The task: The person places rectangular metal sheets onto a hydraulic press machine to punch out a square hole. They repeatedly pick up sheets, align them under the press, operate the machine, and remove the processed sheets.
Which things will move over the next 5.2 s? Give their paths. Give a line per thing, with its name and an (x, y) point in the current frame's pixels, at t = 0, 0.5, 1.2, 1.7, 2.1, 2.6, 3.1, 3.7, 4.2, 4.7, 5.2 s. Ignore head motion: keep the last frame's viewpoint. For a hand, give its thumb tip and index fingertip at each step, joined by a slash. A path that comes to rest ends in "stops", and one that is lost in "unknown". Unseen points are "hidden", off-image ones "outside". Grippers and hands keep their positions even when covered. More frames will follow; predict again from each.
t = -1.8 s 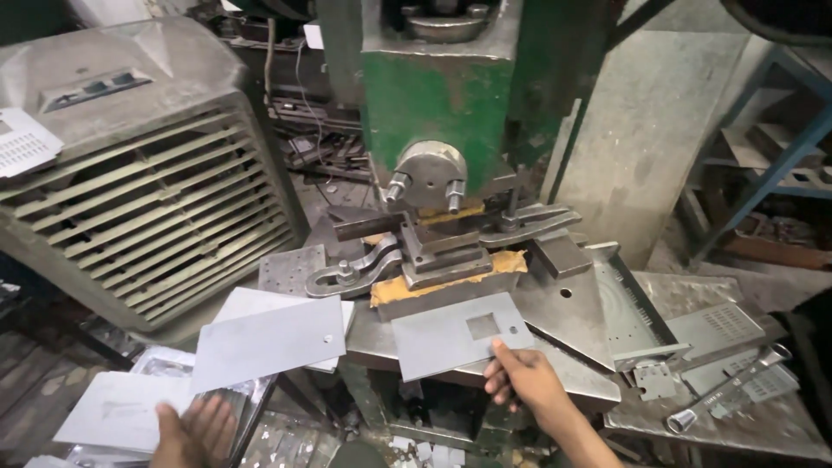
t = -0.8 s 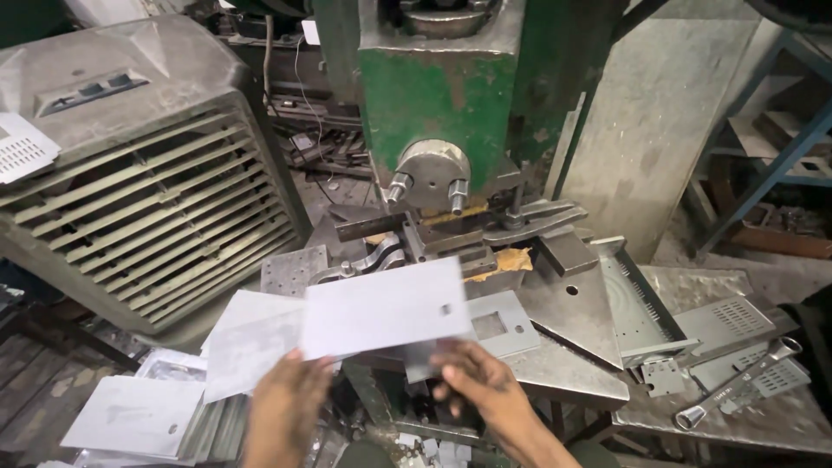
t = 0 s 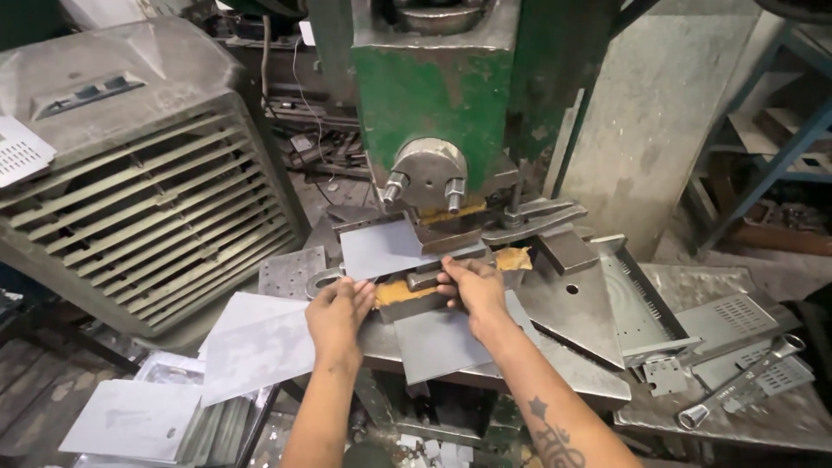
grey rectangular metal sheet: (406, 247) (409, 249) (411, 248) (413, 250) (413, 254) (452, 334) (463, 341) (457, 349) stops
grey rectangular metal sheet: (268, 355) (268, 355) (268, 355) (268, 355) (268, 355) (268, 355) (274, 358) (413, 303) (422, 293) (406, 252) (408, 254)
left hand: (346, 280)/(355, 279) (351, 280)/(360, 279) (351, 281)/(361, 280) (352, 280)/(363, 280) (356, 284)/(365, 283) (382, 398)/(390, 391) (181, 404)/(212, 397) (337, 328)/(349, 333) (352, 327)/(368, 323) (352, 290)/(363, 287) (354, 287)/(365, 286)
right hand: (448, 259)/(447, 269) (453, 260)/(452, 267) (453, 260)/(453, 269) (453, 260)/(454, 270) (454, 273)/(452, 275) (455, 356)/(449, 354) (472, 350)/(469, 379) (442, 331)/(438, 322) (461, 314)/(452, 320) (450, 264)/(448, 272) (450, 263)/(449, 275)

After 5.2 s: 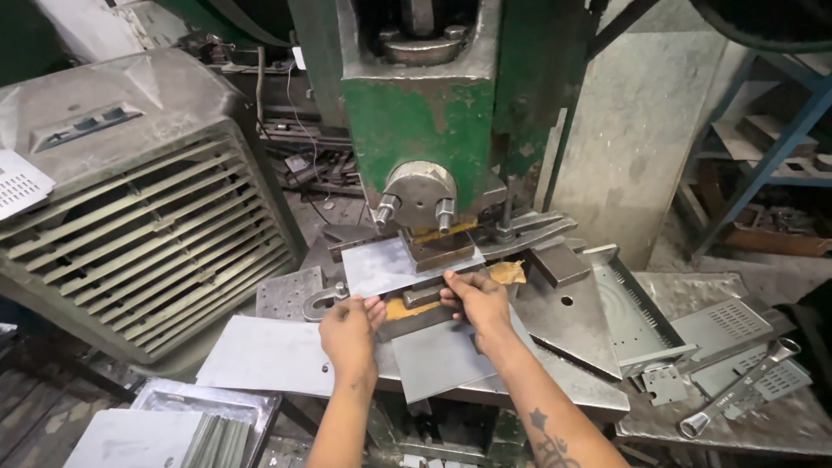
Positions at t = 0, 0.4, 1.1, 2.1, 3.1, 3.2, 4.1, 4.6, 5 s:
grey rectangular metal sheet: (407, 264) (408, 265) (409, 265) (464, 353) (462, 346) stops
left hand: (355, 298)/(366, 298) (357, 297)/(367, 297) (357, 295)/(368, 296) (404, 413)/(403, 406) (424, 399)/(403, 387) (423, 398)/(403, 389) (411, 396)/(396, 382) (190, 377)/(192, 389) (215, 409)/(225, 408)
right hand: (449, 274)/(449, 285) (450, 274)/(451, 286) (451, 273)/(452, 286) (474, 376)/(470, 377) (512, 363)/(529, 323) (512, 363)/(529, 323) (520, 355)/(527, 323) (521, 352)/(526, 332) (530, 347)/(531, 331)

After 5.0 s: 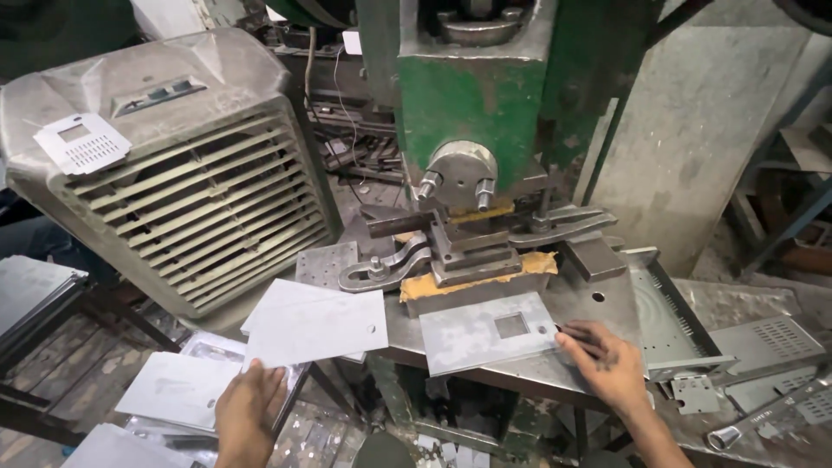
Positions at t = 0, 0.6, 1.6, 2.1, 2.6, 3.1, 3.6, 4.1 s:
grey rectangular metal sheet: (316, 328) (451, 285) (448, 246) (449, 246) (449, 245) (463, 261) (494, 329) (487, 327)
left hand: (254, 365)/(262, 366) (380, 310)/(381, 312) (384, 281)/(392, 279) (388, 278)/(395, 279) (390, 276)/(398, 278) (404, 304)/(413, 304) (431, 366)/(425, 364) (441, 381)/(427, 366)
right hand: (561, 342)/(564, 327) (486, 323)/(481, 310) (483, 263)/(483, 272) (484, 262)/(486, 273) (486, 261)/(488, 273) (494, 280)/(490, 282) (511, 339)/(504, 354) (527, 356)/(554, 323)

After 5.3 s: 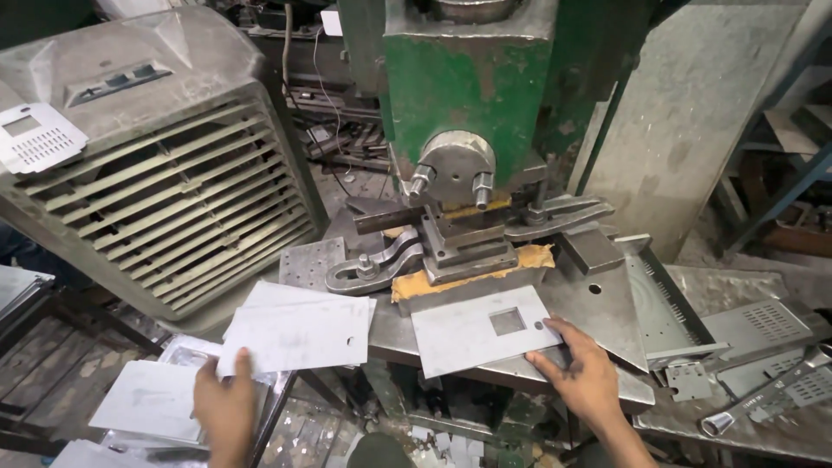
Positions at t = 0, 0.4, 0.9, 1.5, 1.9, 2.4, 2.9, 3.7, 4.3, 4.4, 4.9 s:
grey rectangular metal sheet: (295, 337) (293, 336) (299, 336) (309, 330) (442, 273) (432, 250) (433, 247) (432, 251) (434, 247) (436, 244) (482, 325)
left hand: (242, 350)/(210, 357) (209, 363)/(221, 368) (226, 396)/(239, 388) (224, 383)/(230, 380) (369, 294)/(384, 295) (367, 281)/(376, 279) (369, 281)/(377, 279) (370, 281)/(379, 279) (373, 275)/(380, 274) (376, 274)/(379, 274) (409, 377)/(412, 370)
right hand: (529, 357)/(550, 320) (551, 349)/(562, 317) (555, 353)/(563, 323) (541, 348)/(534, 339) (486, 291)/(480, 290) (480, 263)/(476, 269) (478, 261)/(476, 269) (479, 262)/(478, 270) (481, 259)/(482, 269) (485, 255)/(482, 261) (522, 336)/(517, 342)

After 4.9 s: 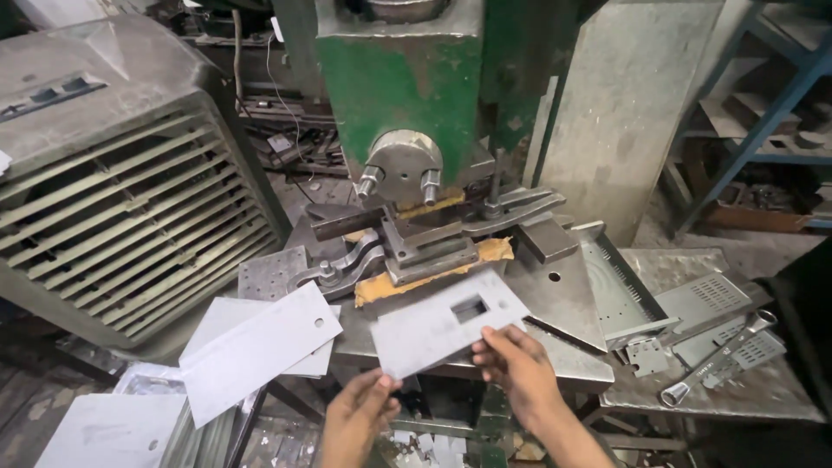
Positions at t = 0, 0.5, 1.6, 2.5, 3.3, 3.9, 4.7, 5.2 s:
grey rectangular metal sheet: (449, 324) (453, 331) (443, 340) stops
grey rectangular metal sheet: (260, 352) (260, 352) (392, 254) (394, 252) stops
left hand: (380, 383)/(384, 376) (194, 443)/(241, 425) (335, 292)/(352, 291) (337, 290)/(346, 288) (338, 287)/(347, 287) (338, 287)/(347, 287) (339, 290)/(347, 287) (337, 282)/(345, 280)
right hand: (486, 331)/(483, 338) (493, 338)/(497, 363) (439, 264)/(435, 268) (437, 261)/(438, 267) stops

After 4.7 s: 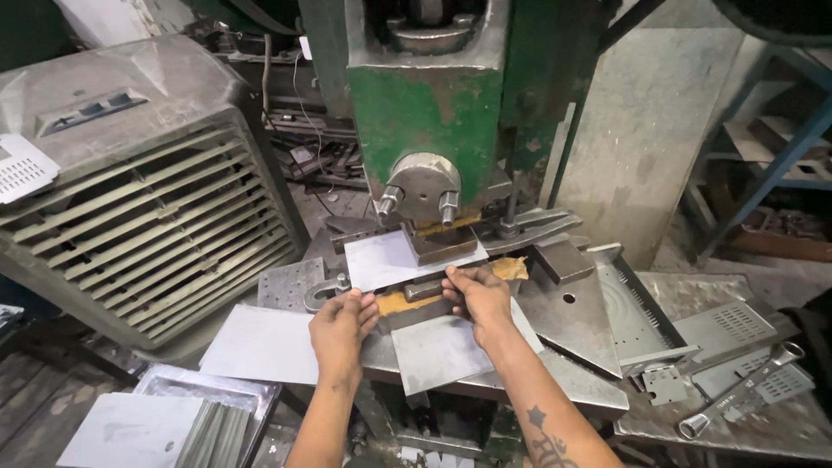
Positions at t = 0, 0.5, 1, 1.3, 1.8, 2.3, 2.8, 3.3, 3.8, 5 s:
grey rectangular metal sheet: (410, 257) (410, 253) (456, 329) (471, 341) (465, 341) (465, 340) (458, 348) stops
grey rectangular metal sheet: (268, 343) (268, 343) (268, 343) (268, 343) (281, 341) (270, 354) (284, 332) (421, 282) (416, 267) (416, 259)
left hand: (354, 292)/(362, 290) (353, 285)/(361, 283) (382, 384)/(386, 376) (343, 381)/(353, 377) (227, 352)/(218, 367) (190, 397)/(201, 398) (196, 363)/(208, 367) (354, 310)/(369, 312) (353, 296)/(362, 297) (362, 288)/(370, 285)
right hand: (451, 266)/(452, 273) (451, 264)/(453, 271) (485, 341)/(483, 340) (504, 348)/(503, 362) (510, 354)/(502, 372) (502, 360)/(491, 378) (493, 370)/(481, 383) (462, 298)/(457, 301) (453, 278)/(453, 280) (456, 268)/(462, 281)

